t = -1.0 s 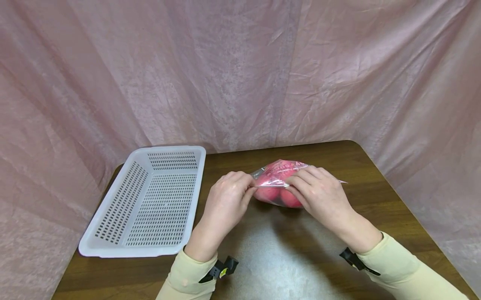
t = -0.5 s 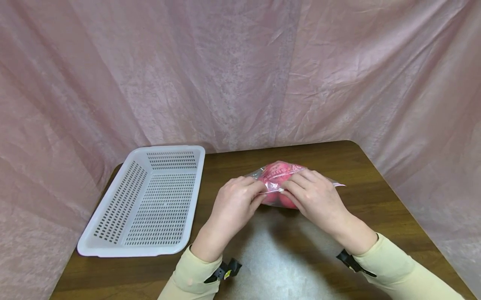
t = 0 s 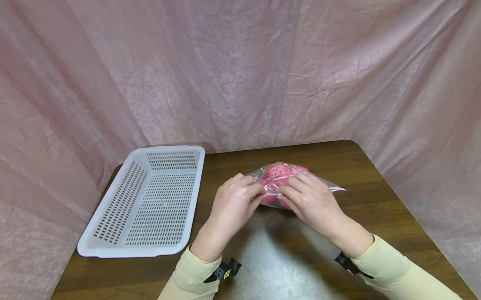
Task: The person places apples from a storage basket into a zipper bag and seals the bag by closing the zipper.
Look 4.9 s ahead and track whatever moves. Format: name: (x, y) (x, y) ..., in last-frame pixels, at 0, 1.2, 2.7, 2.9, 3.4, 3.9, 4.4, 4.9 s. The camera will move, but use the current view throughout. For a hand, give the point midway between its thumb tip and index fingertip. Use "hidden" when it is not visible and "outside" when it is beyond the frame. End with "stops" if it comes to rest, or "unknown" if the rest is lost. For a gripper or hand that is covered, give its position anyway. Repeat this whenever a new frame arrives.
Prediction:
left hand: (262, 194) (258, 196) (256, 197) (256, 197) (255, 197) (255, 197) (253, 198) (255, 207)
right hand: (277, 194) (291, 192) (308, 192) (311, 191) (317, 191) (321, 190) (327, 190) (331, 195)

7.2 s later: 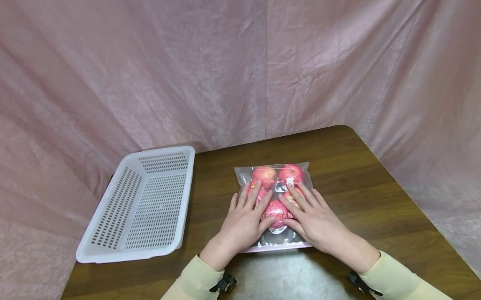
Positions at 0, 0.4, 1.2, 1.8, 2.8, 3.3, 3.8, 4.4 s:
clear zipper bag of red apples: (276, 205) (275, 203) (278, 198) (295, 184) (304, 183) (319, 175) (328, 163) (333, 148)
left hand: (271, 204) (268, 206) (272, 207) (288, 194) (276, 195) (291, 186) (291, 179) unknown
right hand: (279, 209) (281, 208) (281, 207) (297, 194) (281, 188) (295, 178) (306, 166) (313, 151)

